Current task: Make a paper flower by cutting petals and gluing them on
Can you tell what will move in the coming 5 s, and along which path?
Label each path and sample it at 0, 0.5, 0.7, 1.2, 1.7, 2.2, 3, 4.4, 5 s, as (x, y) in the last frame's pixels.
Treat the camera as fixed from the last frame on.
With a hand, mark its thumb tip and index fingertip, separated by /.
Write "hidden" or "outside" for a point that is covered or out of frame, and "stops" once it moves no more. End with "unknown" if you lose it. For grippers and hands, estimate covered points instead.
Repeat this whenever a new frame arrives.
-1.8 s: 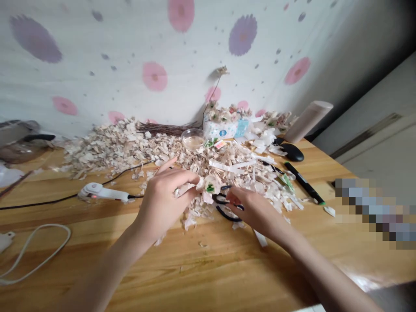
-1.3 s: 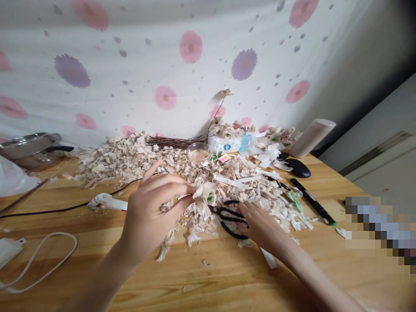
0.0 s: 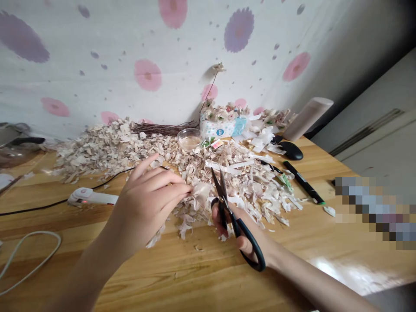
paper flowers on a twig: (198, 192) (197, 192) (197, 192) (197, 192) (196, 191) (194, 191) (191, 192) (186, 190) (195, 236)
black scissors: (229, 215) (226, 219) (226, 219) (225, 220) (224, 220) (224, 222) (224, 225) (215, 214) (222, 218)
left hand: (182, 189)/(189, 193) (184, 190)/(189, 196) (183, 189)/(189, 196) (185, 190)/(188, 197) (180, 188)/(187, 195) (172, 184)/(187, 188) (174, 183)/(184, 187) (181, 189)/(184, 195) (209, 244)/(210, 245)
right hand: (241, 249)/(216, 223) (240, 253)/(217, 232) (238, 249)/(215, 232) (234, 245)/(216, 233) (229, 239)/(218, 235) (222, 232)/(220, 239) (219, 233)/(225, 242) (216, 216)/(220, 215) (218, 209)/(218, 205)

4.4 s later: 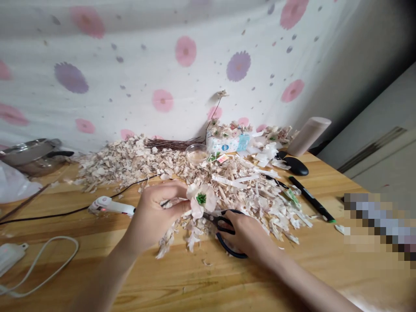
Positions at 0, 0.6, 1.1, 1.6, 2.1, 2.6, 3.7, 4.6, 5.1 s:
paper flowers on a twig: (196, 200) (206, 242) (200, 261) (195, 274) stops
black scissors: (222, 227) (230, 231) (219, 226) (216, 223) (218, 222) (219, 222) (246, 209) (235, 223) (234, 233)
small paper petal: hidden hidden hidden hidden (160, 175) (177, 167) (217, 207) (198, 185) (214, 197)
left hand: (193, 198)/(195, 204) (218, 245)/(219, 248) unknown
right hand: (224, 230)/(227, 228) (225, 222)/(225, 218) (221, 221)/(222, 230) (218, 225)/(220, 234) (223, 221)/(222, 224) (229, 227)/(223, 218) (224, 210)/(236, 212) (227, 231)/(228, 235) (234, 248)/(219, 241)

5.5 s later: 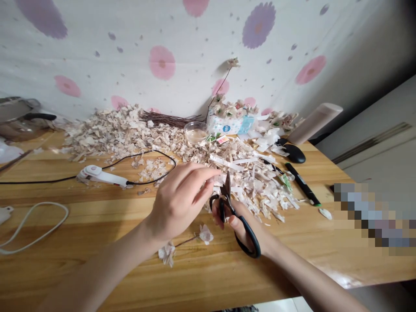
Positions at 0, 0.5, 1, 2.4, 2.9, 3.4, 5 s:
black scissors: (229, 208) (230, 207) (225, 210) (220, 221) (224, 212) (224, 212) (225, 217)
small paper petal: (220, 179) (220, 182) (211, 183) (194, 190) (204, 181) (202, 178) (203, 183)
left hand: (210, 179)/(220, 174) (211, 180)/(218, 175) (207, 177)/(205, 163) (197, 179)/(204, 166) (210, 187)/(204, 182) (205, 183)/(205, 187) (208, 190)/(206, 194)
right hand: (233, 223)/(218, 222) (232, 220)/(222, 224) (227, 223)/(224, 229) (215, 232)/(224, 237) (219, 218)/(226, 231) (217, 218)/(227, 230) (223, 231)/(226, 233)

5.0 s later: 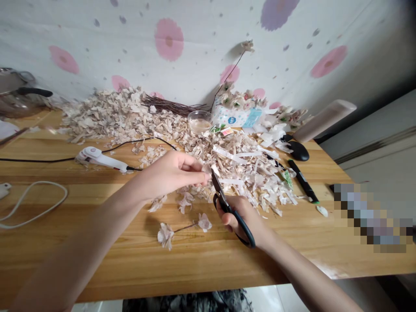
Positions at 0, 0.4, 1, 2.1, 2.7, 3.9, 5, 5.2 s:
black scissors: (226, 206) (225, 208) (224, 206) (223, 211) (224, 210) (224, 212) (231, 187) (248, 183)
small paper petal: (207, 172) (206, 172) (203, 173) (195, 183) (194, 178) (196, 184) (214, 180) (217, 179)
right hand: (225, 220)/(225, 222) (220, 221)/(229, 222) (218, 218)/(228, 220) (211, 225)/(227, 224) (211, 217)/(232, 222) (213, 224)/(229, 223) (219, 189)/(223, 200) (223, 183)/(221, 185)

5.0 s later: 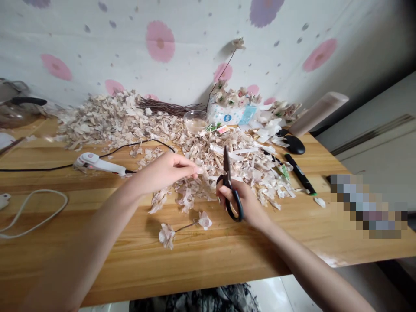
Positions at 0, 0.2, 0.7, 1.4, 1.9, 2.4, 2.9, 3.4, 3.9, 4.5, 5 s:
black scissors: (228, 185) (243, 179) (246, 178) (227, 202) (225, 202) (225, 202) (225, 201) (224, 198) (221, 192) (210, 191) (219, 185)
small paper petal: (211, 179) (215, 178) (222, 181) (220, 172) (216, 173) (216, 173) (213, 173) (209, 171) (210, 169) (82, 211) (60, 190)
white hot glue gun: (99, 164) (99, 164) (99, 164) (99, 164) (99, 164) (99, 164) (99, 164) (99, 164) (99, 164) (99, 164) (86, 167)
right hand: (216, 187)/(221, 198) (220, 181)/(219, 183) (223, 182)/(222, 185) (231, 211)/(212, 205) (231, 212)/(216, 213) (232, 208)/(217, 215) (230, 208)/(220, 217) (223, 204)/(221, 213) (211, 191)/(221, 195) (206, 189)/(208, 185) (82, 171)/(87, 168)

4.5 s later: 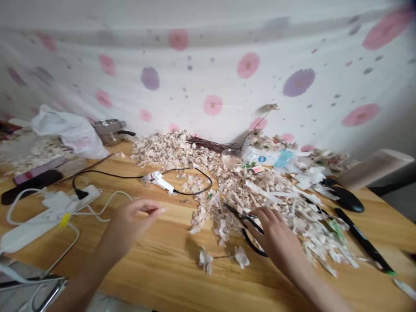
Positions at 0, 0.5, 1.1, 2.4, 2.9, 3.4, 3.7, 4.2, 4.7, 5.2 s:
black scissors: (247, 225) (258, 221) stops
small paper petal: (162, 210) (138, 192) (145, 184) (146, 186) (147, 186) (147, 186) (148, 186) (147, 186) (147, 186) (127, 179)
white hot glue gun: (158, 181) (152, 178) (172, 181) (171, 185) (171, 184) (171, 184) (171, 183) (171, 183) (170, 184) (163, 177)
left hand: (163, 209)/(162, 209) (138, 189)/(138, 191) (145, 182)/(145, 182) (147, 184)/(147, 185) (147, 184)/(147, 185) (147, 184)/(148, 185) (147, 184)/(148, 185) (148, 184)/(148, 186) (147, 184)/(148, 186) (127, 180)/(128, 179)
right hand: (245, 220)/(247, 218) (152, 181)/(153, 180) (168, 190)/(176, 193) (168, 194)/(182, 198) (168, 193)/(182, 198) (168, 193)/(183, 198) (168, 193)/(182, 198) (168, 193)/(180, 198) (168, 193)/(182, 197) (159, 185)/(166, 190)

